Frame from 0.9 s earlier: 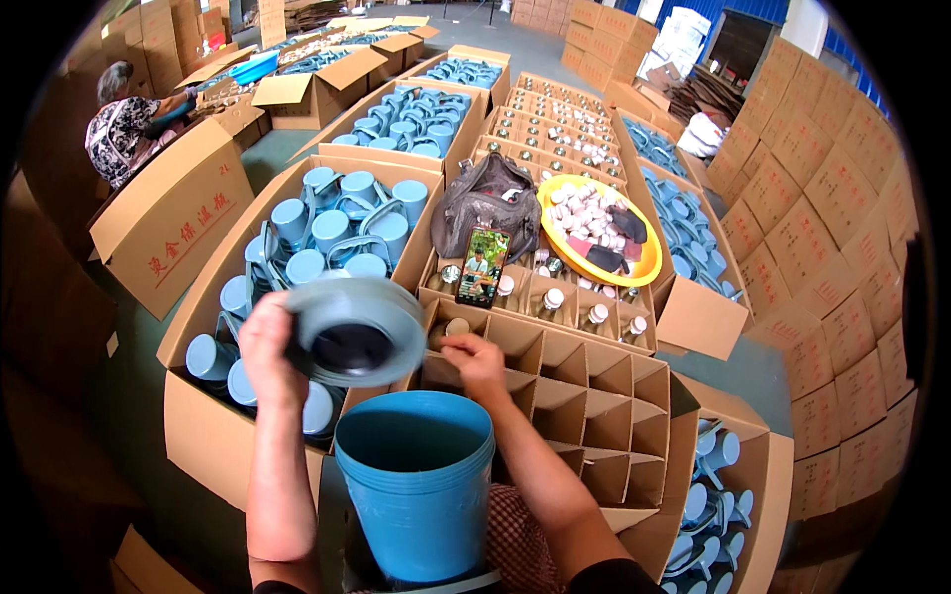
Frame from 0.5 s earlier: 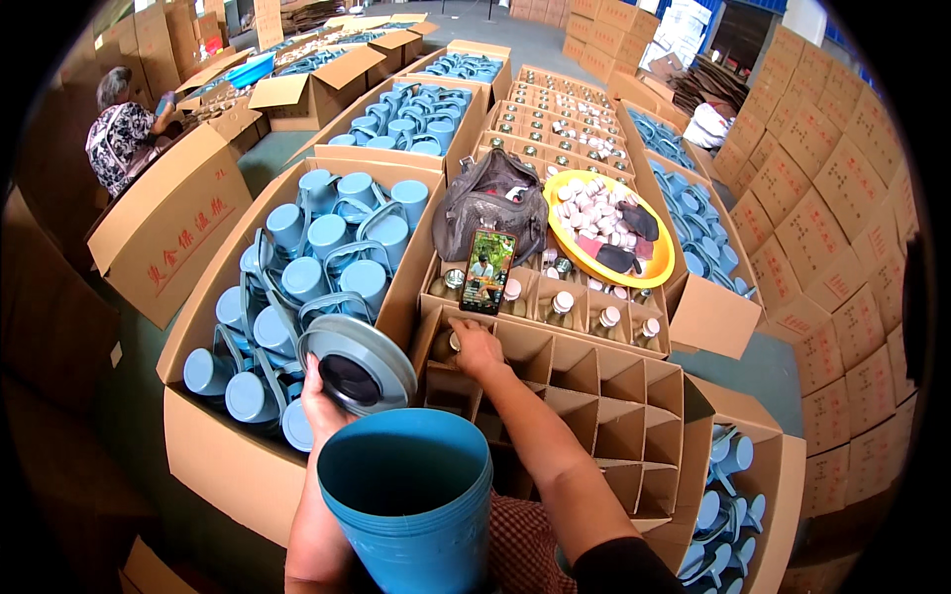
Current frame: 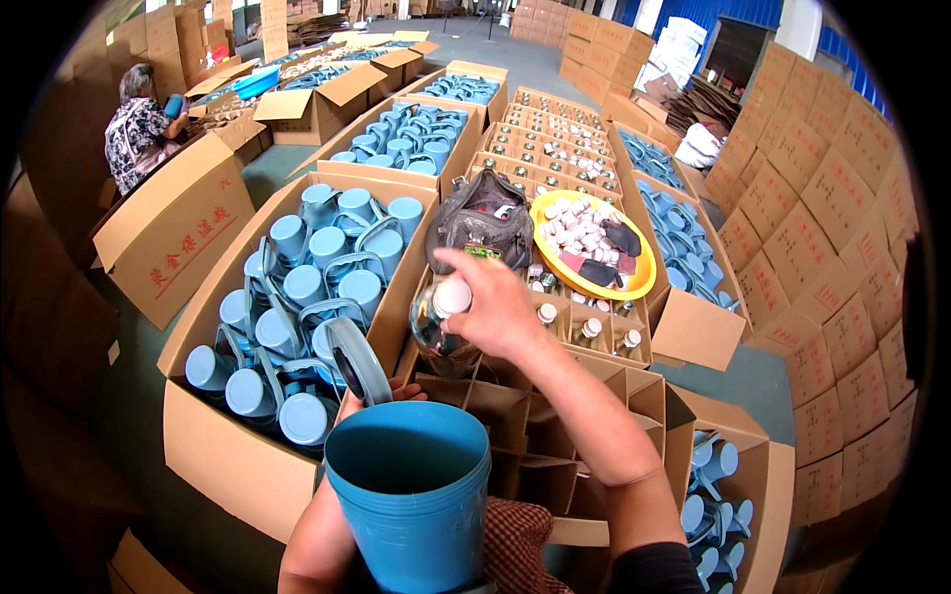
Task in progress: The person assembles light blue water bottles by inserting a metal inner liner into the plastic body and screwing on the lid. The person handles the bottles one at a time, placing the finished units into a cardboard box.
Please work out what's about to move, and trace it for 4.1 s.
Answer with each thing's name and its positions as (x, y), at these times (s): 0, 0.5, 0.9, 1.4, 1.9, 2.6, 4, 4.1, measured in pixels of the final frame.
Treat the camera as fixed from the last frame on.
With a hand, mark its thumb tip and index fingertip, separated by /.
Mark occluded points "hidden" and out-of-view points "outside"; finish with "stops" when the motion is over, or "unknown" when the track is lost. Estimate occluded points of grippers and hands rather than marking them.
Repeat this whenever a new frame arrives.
grey round lid with black center: (358, 364) (272, 328) (279, 473) (363, 341) (502, 466) (489, 500) (495, 461) (510, 460)
shiny metal inner liner: (444, 325) (411, 336) (488, 422) (464, 481) hidden hidden hidden hidden
blue plastic bottle body: (410, 496) (410, 496) (410, 496) (410, 496) (472, 526) (464, 549) (481, 527) (487, 528)
left hand: (355, 384)/(394, 378) (339, 274)/(401, 263) (373, 457)/(403, 454) (295, 338)/(305, 313) (458, 530)/(481, 457) (481, 563)/(473, 520) (474, 480)/(469, 431) (495, 479)/(492, 432)
right hand: (454, 319)/(443, 256) (481, 477)/(434, 386) (567, 356)/(507, 296) (498, 481)/(492, 464) (604, 434)/(553, 424) (572, 534)/(554, 484) (602, 388)/(537, 364) (598, 385)/(527, 364)

